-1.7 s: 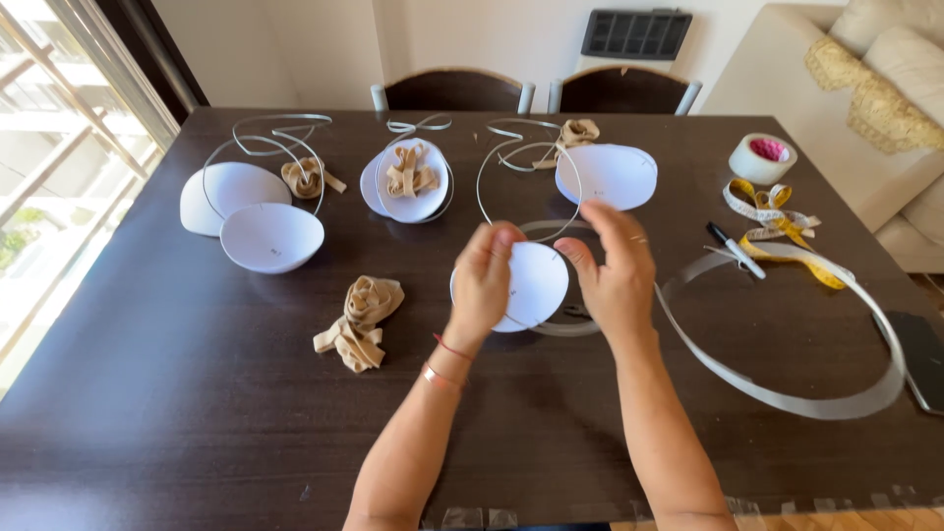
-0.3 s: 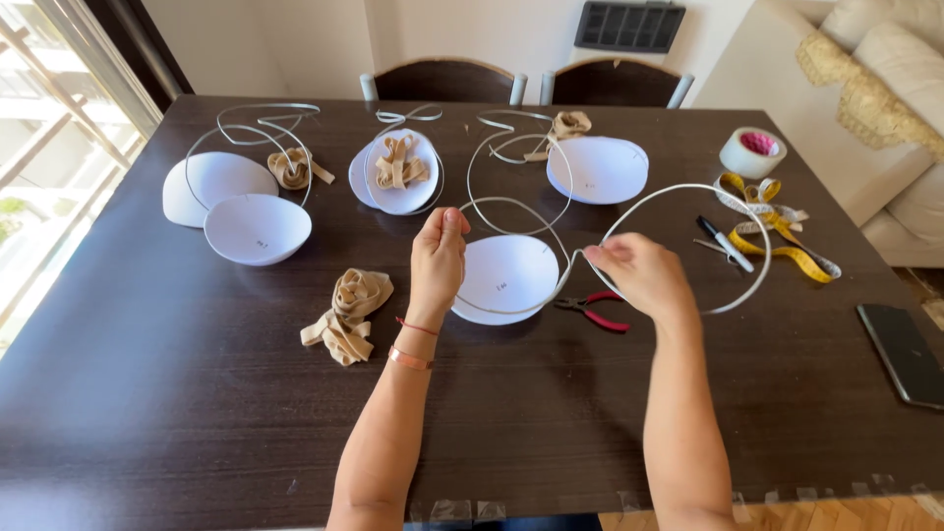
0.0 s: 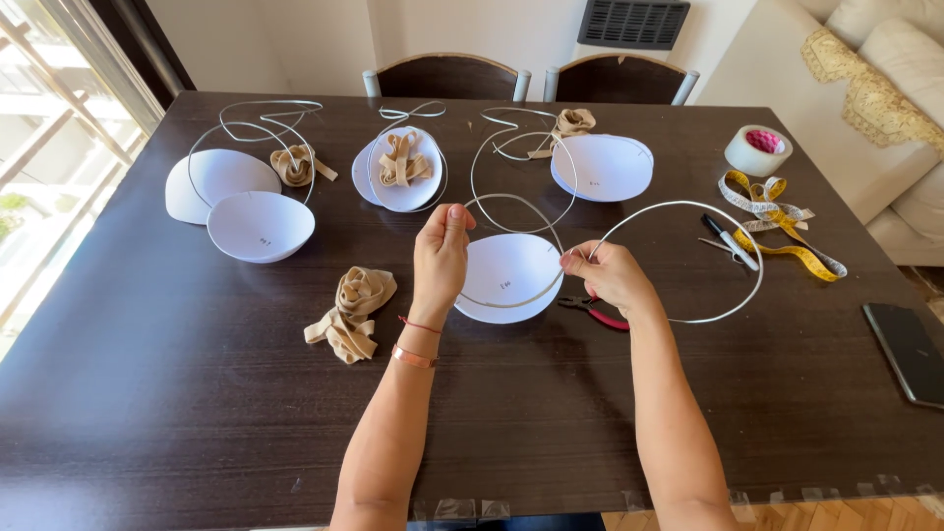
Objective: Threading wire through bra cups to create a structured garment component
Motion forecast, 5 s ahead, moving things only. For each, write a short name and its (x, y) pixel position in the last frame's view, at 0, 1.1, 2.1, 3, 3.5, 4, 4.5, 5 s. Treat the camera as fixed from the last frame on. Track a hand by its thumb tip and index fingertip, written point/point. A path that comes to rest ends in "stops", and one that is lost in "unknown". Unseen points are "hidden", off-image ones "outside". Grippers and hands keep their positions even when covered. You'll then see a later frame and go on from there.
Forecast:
double-loop silver wire frame: (572, 257) (589, 242) (585, 258) (568, 271) stops
white foam bra cup: (506, 277) (506, 277) (504, 279) (496, 270) (496, 260) stops
left hand: (456, 207)/(474, 228) (500, 242)/(503, 243) (470, 285)/(443, 286) (447, 240)/(458, 235) (433, 233)/(476, 236) stops
right hand: (563, 258)/(569, 263) (588, 235)/(587, 239) (582, 252)/(583, 254) (558, 274)/(556, 276) (558, 268)/(556, 269) stops

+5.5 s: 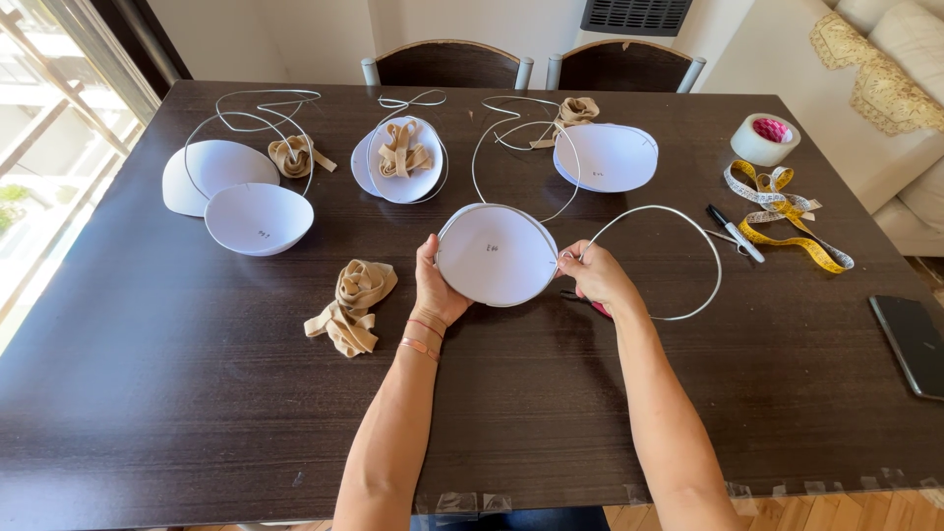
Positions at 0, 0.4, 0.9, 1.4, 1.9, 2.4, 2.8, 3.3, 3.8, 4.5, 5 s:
double-loop silver wire frame: (569, 260) (571, 259) (570, 258) (570, 258) (571, 259) (573, 259) (575, 260) (575, 271) (574, 263) (544, 190) (603, 213)
white foam bra cup: (497, 255) (500, 253) (497, 255) (500, 255) (498, 255) (501, 256) (504, 257) (500, 299) (498, 282) stops
red-handled pliers: (594, 304) (594, 304) (594, 304) (594, 304) (594, 304) (594, 304) (594, 304) (594, 304) (594, 304) (595, 296) (593, 243)
left hand: (431, 227)/(471, 232) (436, 231)/(473, 234) (435, 231)/(474, 233) (433, 230)/(473, 232) (432, 230)/(474, 234) (434, 231)/(472, 235) (442, 236)/(478, 237) (502, 261)/(504, 253) (494, 255)/(498, 247) (456, 211)/(463, 208) (501, 221)/(508, 217)
right hand: (560, 263)/(558, 262) (561, 263)/(559, 262) (562, 259)/(560, 261) (560, 262)/(557, 261) (561, 262)/(557, 263) (561, 263)/(559, 263) (565, 262)/(562, 264) (568, 280)/(567, 286) (570, 269)/(567, 263) (603, 328)/(605, 284) (586, 240)/(587, 230)

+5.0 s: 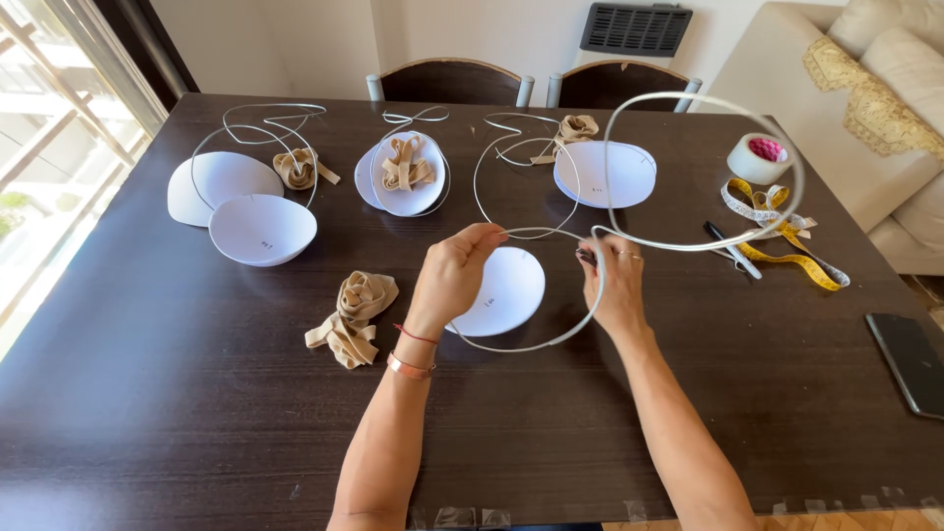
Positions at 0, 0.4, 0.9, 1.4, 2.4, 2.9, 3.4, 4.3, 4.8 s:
double-loop silver wire frame: (597, 229) (620, 242) (627, 250) (637, 260) (687, 245) (680, 242) (677, 252) (673, 256) (670, 277)
red-handled pliers: (588, 258) (609, 261) (615, 263) (627, 271) (671, 262) (660, 254) (656, 255) (626, 255) (600, 257)
left hand: (497, 235)/(504, 231) (512, 247)/(518, 244) (518, 250)/(528, 247) (525, 254)/(537, 253) (566, 274)/(589, 255) (553, 264)/(574, 251) (548, 265)/(572, 254) (549, 266)/(571, 256) (541, 269)/(566, 261)
right hand: (581, 255)/(583, 245) (603, 239)/(600, 226) (600, 241)/(611, 248) (610, 242)/(621, 263) (682, 229)/(669, 241) (656, 223)/(648, 239) (647, 227)/(643, 243) (615, 228)/(615, 242) (584, 237)/(593, 252)

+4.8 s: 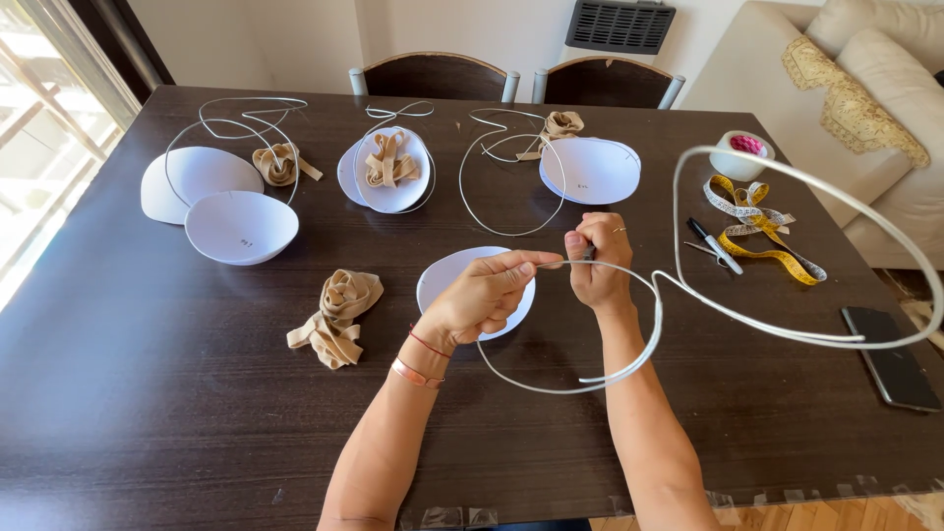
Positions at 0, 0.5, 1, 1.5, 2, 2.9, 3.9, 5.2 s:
double-loop silver wire frame: (658, 273) (606, 250) (527, 233) (560, 249) (552, 263) (543, 270) (546, 259) (551, 247)
white foam bra cup: (475, 294) (475, 294) (475, 294) (475, 294) (474, 293) (469, 278) (471, 266) (475, 237)
red-handled pliers: (588, 254) (603, 245) (612, 263) (624, 288) stops
left hand: (529, 266)/(554, 258) (493, 249)/(515, 239) (437, 236)/(452, 226) (415, 209)/(431, 211) (441, 285)/(431, 284) (432, 266)/(419, 264) (412, 237)/(450, 238) (426, 231)/(440, 232)
right hand: (572, 233)/(581, 248) (585, 243)/(616, 243) (562, 329)/(572, 310) (551, 252)/(553, 254) (543, 265)/(541, 263) (531, 273)/(530, 276) (534, 265)/(533, 267) (540, 251)/(537, 247)

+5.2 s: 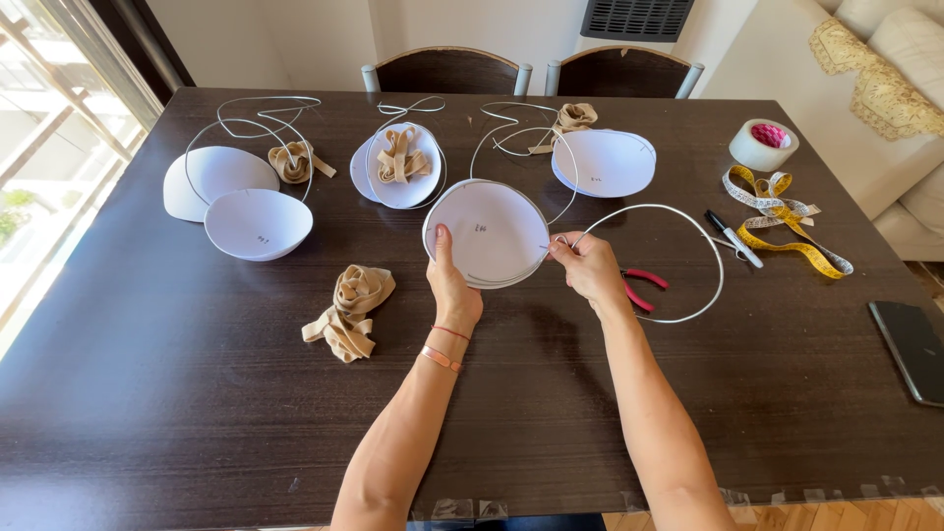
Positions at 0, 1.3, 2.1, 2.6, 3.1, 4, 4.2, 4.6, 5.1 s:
white foam bra cup: (485, 233) (484, 232) (482, 235) (482, 234) (483, 233) (483, 231) (483, 231) (479, 234) (441, 243)
left hand: (437, 227)/(452, 228) (400, 230)/(456, 215) (400, 233)/(465, 222) (400, 232)/(465, 223) (405, 231)/(465, 224) (400, 232)/(467, 220) (401, 230)/(466, 220) (399, 232)/(459, 222) (498, 247)/(481, 219)
right hand: (552, 246)/(549, 242) (552, 246)/(549, 241) (553, 249)/(549, 247) (551, 249)/(547, 246) (550, 248)/(548, 245) (550, 248)/(549, 244) (550, 247)/(550, 244) (547, 248)/(550, 244) (568, 256)/(565, 263)

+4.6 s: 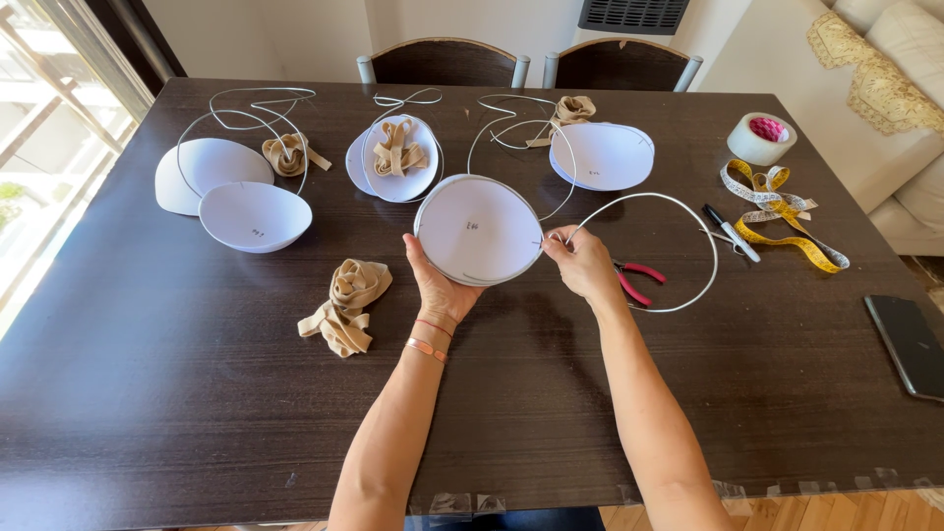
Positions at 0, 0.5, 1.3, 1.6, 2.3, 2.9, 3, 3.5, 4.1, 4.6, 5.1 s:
double-loop silver wire frame: (556, 237) (573, 246) (535, 142) (445, 249) (433, 261) (437, 264) (436, 264) (430, 258) (487, 324) stops
white foam bra cup: (478, 230) (440, 240) (462, 236) stops
left hand: (396, 227)/(457, 217) (496, 243)/(479, 214) (468, 222)/(463, 210) (519, 239)/(516, 210) (495, 233)/(481, 244) (507, 238)/(481, 260) (505, 236)/(480, 258) (485, 246)/(465, 216) (527, 291)/(513, 239) (541, 288)/(527, 247) (526, 267)/(521, 235)
right hand: (546, 244)/(549, 239) (567, 252)/(564, 259) (576, 206)/(560, 206) (550, 240)/(539, 248) (526, 235)/(528, 227) (517, 236)/(533, 237) (516, 234)/(531, 236) (529, 226)/(529, 227) (532, 251)/(536, 250) (522, 248)/(542, 245) (534, 244)/(549, 235)

